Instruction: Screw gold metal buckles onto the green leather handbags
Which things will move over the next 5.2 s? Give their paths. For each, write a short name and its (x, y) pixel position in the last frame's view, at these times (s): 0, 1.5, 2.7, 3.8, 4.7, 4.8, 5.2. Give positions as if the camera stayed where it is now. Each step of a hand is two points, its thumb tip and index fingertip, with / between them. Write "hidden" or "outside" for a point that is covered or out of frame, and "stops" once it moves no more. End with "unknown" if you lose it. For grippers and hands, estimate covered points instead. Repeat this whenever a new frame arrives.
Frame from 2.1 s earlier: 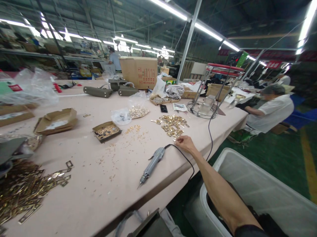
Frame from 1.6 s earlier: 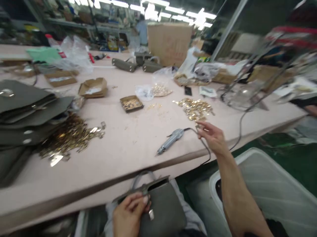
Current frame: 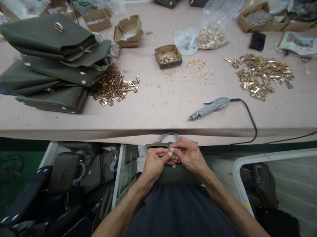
green leather handbag: (176, 171) (179, 170) (179, 170) (179, 172) (180, 170) stops
gold metal buckle: (173, 155) (175, 147) (175, 145) (175, 146) (176, 143) (177, 143) (177, 140)
left hand: (175, 153)/(176, 153) (175, 146)/(174, 142) (175, 143)/(177, 143) (178, 148)/(177, 143) (181, 146)/(176, 144) (182, 146)/(177, 142) (182, 143)/(175, 141)
right hand: (172, 148)/(170, 148) (178, 144)/(174, 145) (177, 143)/(175, 142) (176, 139)/(176, 143) (176, 138)/(176, 141) (177, 137)/(176, 140) (182, 134)/(177, 135)

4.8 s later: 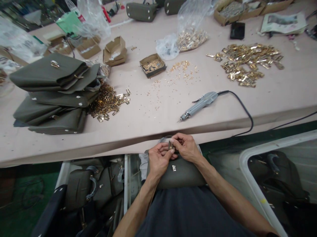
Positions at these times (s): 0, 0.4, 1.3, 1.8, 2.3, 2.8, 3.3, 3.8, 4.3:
green leather handbag: (178, 172) (179, 171) (179, 162) (170, 157) (139, 150) (150, 153) (167, 162) (174, 166) (173, 168)
gold metal buckle: (171, 146) (171, 143) hidden hidden hidden hidden (164, 141) (169, 141) hidden
gold slotted buckle plate: hidden hidden hidden hidden hidden (120, 92) (129, 113) (172, 141) (169, 145)
left hand: (175, 149)/(172, 145) (176, 145)/(170, 144) (175, 142)/(178, 143) (171, 143)/(174, 149) (164, 139)/(167, 144) (165, 142)/(163, 144) (162, 140)/(168, 144) (168, 142)/(171, 138) (169, 146)/(172, 139)
right hand: (170, 140)/(171, 143) (175, 137)/(171, 138) (174, 136)/(174, 141) (167, 138)/(169, 143) (142, 131)/(141, 132) (123, 102)/(122, 100) (129, 114)/(127, 105) (173, 138)/(173, 137) (170, 140)/(168, 139)

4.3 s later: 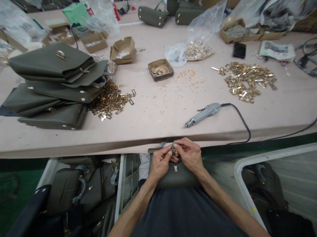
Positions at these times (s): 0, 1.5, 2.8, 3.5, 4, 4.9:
grey electric screwdriver: (204, 114) (204, 114) (204, 114) (204, 114) (204, 114) (211, 115)
green leather handbag: (177, 174) (180, 175) (185, 173) (185, 173) (181, 172) (181, 170)
left hand: (173, 151)/(176, 144) (175, 152)/(177, 145) (179, 155)/(177, 147) (178, 153)/(175, 146) (177, 151)/(177, 149) (176, 149)/(176, 147)
right hand: (175, 145)/(174, 143) (180, 146)/(176, 144) (181, 149)/(176, 146) (179, 148)/(174, 145) (178, 145)/(175, 147) (212, 108)/(212, 106)

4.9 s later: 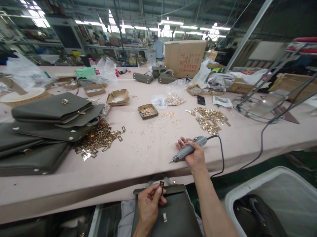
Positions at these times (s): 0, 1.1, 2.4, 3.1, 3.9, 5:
grey electric screwdriver: (190, 149) hidden (189, 138) (189, 138) (192, 157) (177, 170)
green leather handbag: (169, 215) (168, 215) (167, 216) (167, 217) (166, 218) (166, 220)
left hand: (163, 188)/(163, 185) (162, 187)/(163, 186) (162, 187)/(163, 186) (162, 187)/(163, 185) (161, 181)/(162, 182) (162, 183)/(163, 182)

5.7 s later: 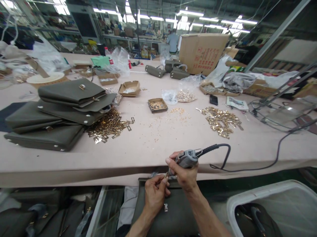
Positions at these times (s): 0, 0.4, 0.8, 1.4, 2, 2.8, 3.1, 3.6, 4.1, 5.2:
grey electric screwdriver: (183, 161) (199, 154) (200, 133) (196, 132) (196, 132) (195, 131) (195, 131) (195, 131) (202, 140) (189, 168)
green leather handbag: (168, 208) (169, 208) (168, 207) (168, 204) (167, 201) (168, 200) (167, 201) (168, 201) (167, 205) (167, 209)
gold slotted buckle plate: (166, 177) (167, 176) (165, 175) (165, 174) (165, 173) stops
left hand: (169, 177)/(169, 177) (168, 177)/(169, 178) (166, 178)/(167, 176) (166, 176)/(167, 175) (166, 174)/(166, 173) (165, 174)/(166, 173) (165, 174)/(166, 173) (166, 174)/(166, 174) (166, 174)/(166, 170) (165, 175)/(166, 170)
right hand: (168, 159)/(171, 158) (183, 144)/(187, 145) (199, 124)/(203, 127) (196, 123)/(198, 127) (196, 122)/(198, 126) (197, 121)/(196, 126) (196, 122)/(197, 126) (197, 121)/(197, 126) (201, 131)/(204, 134) (177, 162)/(179, 160)

